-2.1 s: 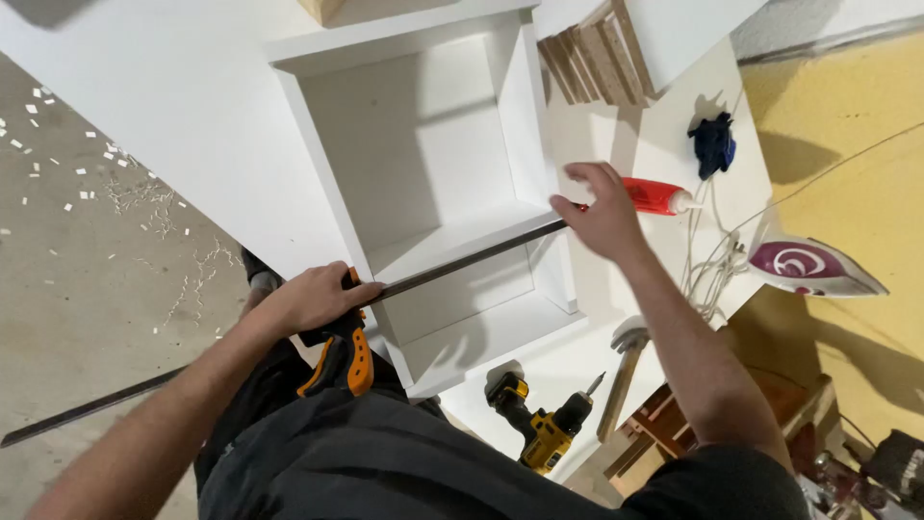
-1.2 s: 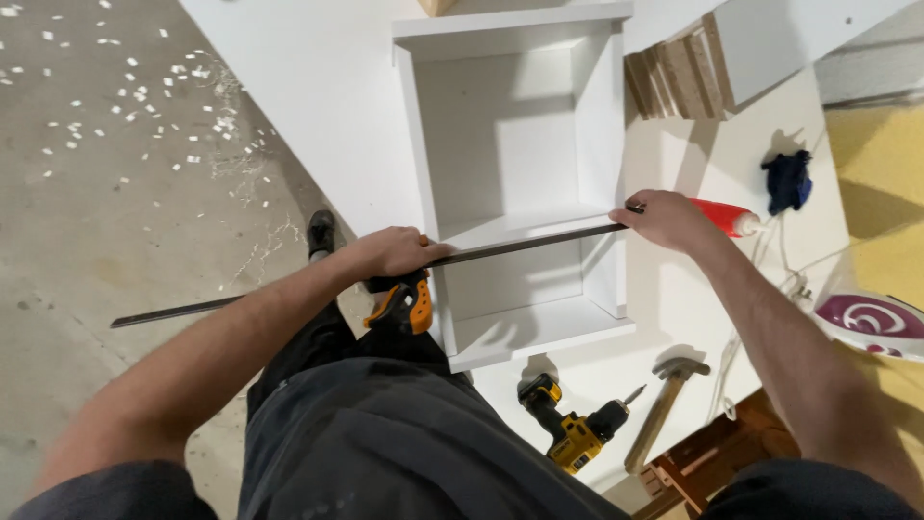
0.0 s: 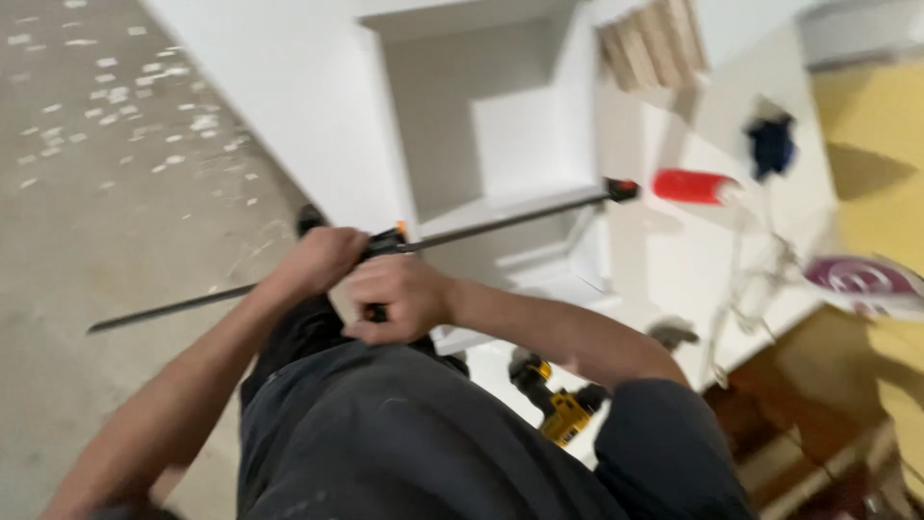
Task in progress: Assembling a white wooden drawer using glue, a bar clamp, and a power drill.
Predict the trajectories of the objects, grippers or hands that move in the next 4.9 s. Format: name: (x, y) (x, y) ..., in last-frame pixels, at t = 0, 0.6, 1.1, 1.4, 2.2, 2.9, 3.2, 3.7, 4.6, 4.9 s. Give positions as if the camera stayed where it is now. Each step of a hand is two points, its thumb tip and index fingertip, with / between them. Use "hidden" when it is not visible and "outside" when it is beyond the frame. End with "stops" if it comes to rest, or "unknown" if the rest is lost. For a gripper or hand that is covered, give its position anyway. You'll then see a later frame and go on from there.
white wooden drawer frame: (491, 166) (491, 166) (491, 166) (491, 166) (491, 166) (491, 166) (500, 171) (504, 169) (521, 178) (527, 179)
long white panel with screw holes: (556, 296) (556, 296) (556, 296) (556, 296) (556, 296) (556, 296) (552, 307) (547, 305) stops
yellow and black power drill: (560, 404) (560, 404) (560, 404) (560, 404) (560, 404) (587, 393) (630, 401) stops
left hand: (370, 239)/(357, 254) (367, 237)/(356, 246) (369, 233)/(357, 239) (338, 253)/(353, 237) (399, 366)/(407, 362) (492, 366)/(499, 361) (520, 357)/(537, 312) (520, 332)/(550, 304) (508, 334)/(546, 311) (503, 334)/(541, 307)
right hand: (346, 326)/(368, 319) (357, 324)/(388, 322) (354, 328)/(379, 326) (351, 322)/(372, 331) (485, 420)/(500, 416) (566, 358)/(574, 356) (605, 366)/(609, 367) (559, 350)/(550, 348) (599, 307)/(591, 311) (603, 306)/(591, 310)

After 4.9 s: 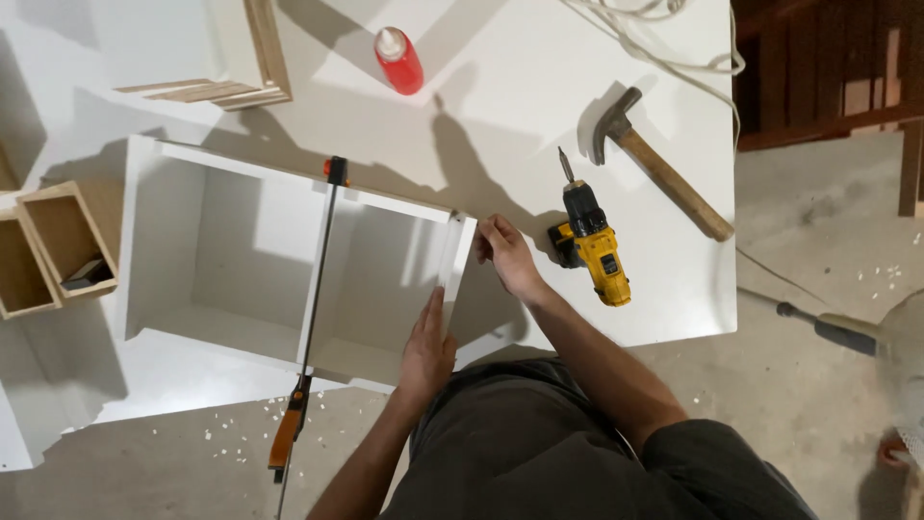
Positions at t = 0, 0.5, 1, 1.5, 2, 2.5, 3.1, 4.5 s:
white wooden drawer frame: (296, 263) (289, 266) (290, 274) (296, 263) (279, 306) (250, 368) (127, 359) (187, 371)
long white panel with screw holes: (455, 282) (444, 284) (459, 307) (468, 308) (473, 302) (471, 294) (475, 275) outside
left hand: (445, 339)/(441, 289) (439, 334)/(434, 285) (463, 335)/(456, 295) (400, 371)/(400, 367) (386, 415)/(385, 409) outside/(307, 512) outside/(165, 504) outside
right hand: (484, 222)/(478, 238) (459, 242)/(461, 237) (459, 271)/(470, 261) (479, 275)/(490, 267) (493, 274)/(505, 264) (489, 264)/(501, 255) (486, 248)/(496, 236) outside

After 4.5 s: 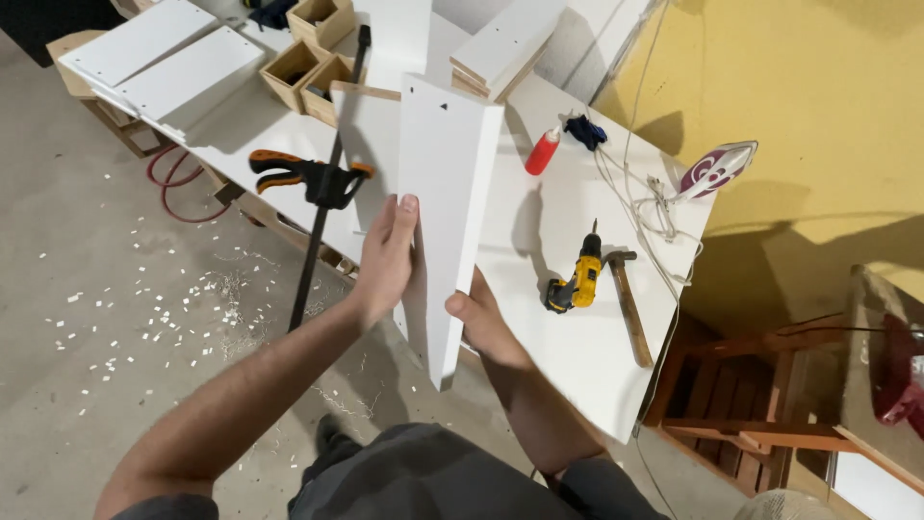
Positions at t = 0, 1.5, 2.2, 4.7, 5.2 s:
long white panel with screw holes: (445, 224) outside outside hidden hidden
left hand: (413, 184)/(407, 189) outside outside (351, 105)/(352, 112) (355, 31)/(359, 43)
right hand: (441, 290)/(439, 241) outside outside unknown

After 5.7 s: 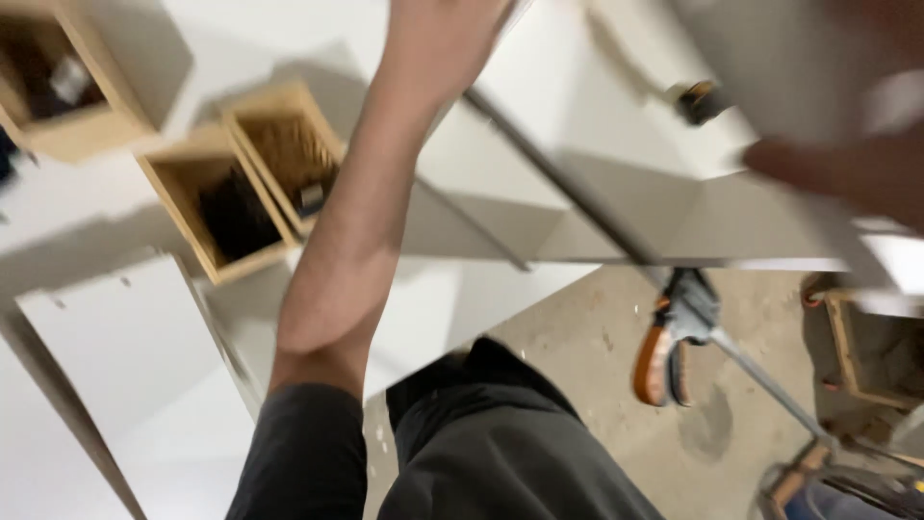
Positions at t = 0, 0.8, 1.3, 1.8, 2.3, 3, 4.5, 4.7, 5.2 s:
long white panel with screw holes: (780, 116) (691, 80) (675, 101) (658, 100) (663, 92) (662, 88) (753, 75) (743, 71) (766, 75)
left hand: (443, 27)/(456, 36) outside outside outside outside outside outside outside outside
right hand: (744, 151)/(815, 24) (752, 214)/outside (827, 270)/outside (814, 256)/(876, 189) (803, 238)/(870, 173) (785, 228)/(839, 162) (877, 190)/(886, 276) (878, 190)/(877, 262) (889, 188)/(871, 259)

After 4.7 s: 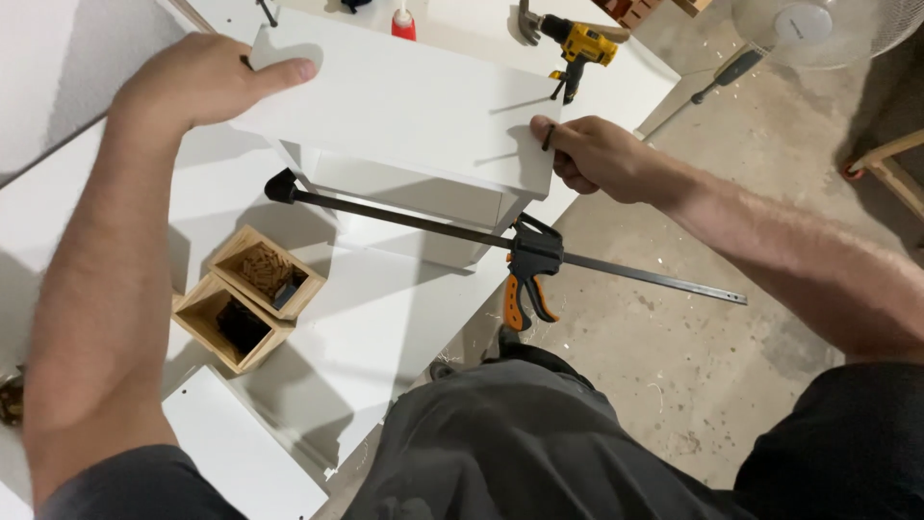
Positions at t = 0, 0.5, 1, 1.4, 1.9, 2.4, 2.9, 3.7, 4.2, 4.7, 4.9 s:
black and orange bar clamp: (536, 251) (536, 251) (536, 251) (536, 251) (536, 251) (536, 251) (536, 251) (530, 248) (534, 177) (530, 149) (537, 139)
long white panel with screw holes: (404, 104) (410, 105) (401, 109) (405, 105) (403, 102) (400, 103) (396, 100) (392, 63) stops
left hand: (317, 67)/(267, 96) (320, 66)/(225, 94) (315, 69)/(240, 104) (320, 71)/(224, 98) (318, 70)/(236, 116) (317, 69)/(247, 105) (319, 70)/(252, 113) (273, 203)/(256, 188) (295, 220)/(286, 212) (300, 232)/(288, 227) (328, 282)/(335, 281)
right hand: (537, 120)/(566, 160) (542, 116)/(563, 159) (535, 120)/(567, 165) (539, 119)/(572, 160) (535, 119)/(564, 164) (537, 115)/(564, 161) (537, 113)/(566, 151) (598, 273)/(605, 253) (604, 172)/(604, 160) (599, 162)/(602, 157) (552, 246)/(551, 254)

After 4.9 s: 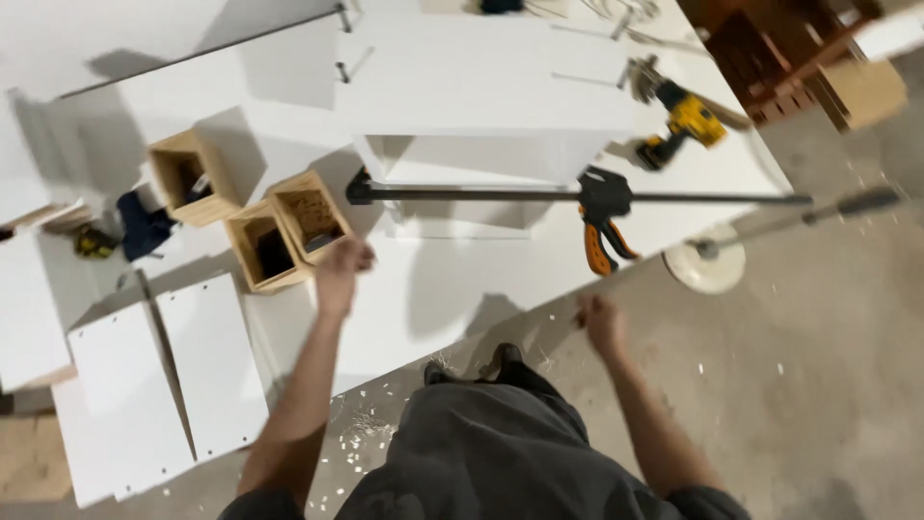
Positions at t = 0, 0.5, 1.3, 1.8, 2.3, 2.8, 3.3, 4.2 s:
small white panel: (29, 311) (29, 311) (29, 311) (4, 297) (344, 305) (465, 261) (465, 248) (464, 248)
left hand: (359, 245)/(366, 247) (445, 333)/(406, 312) (93, 322)/(59, 333) (52, 301)/outside (318, 364)/(314, 302) (412, 261)/(394, 244) (409, 247)/(402, 235) (410, 248)/(401, 234)
right hand: (582, 298)/(578, 306) (460, 300)/(420, 327) (387, 315)/(407, 324) (395, 304)/(406, 312) (446, 281)/(421, 293) (514, 264)/(520, 261) (515, 248)/(521, 249) (521, 247)/(523, 247)

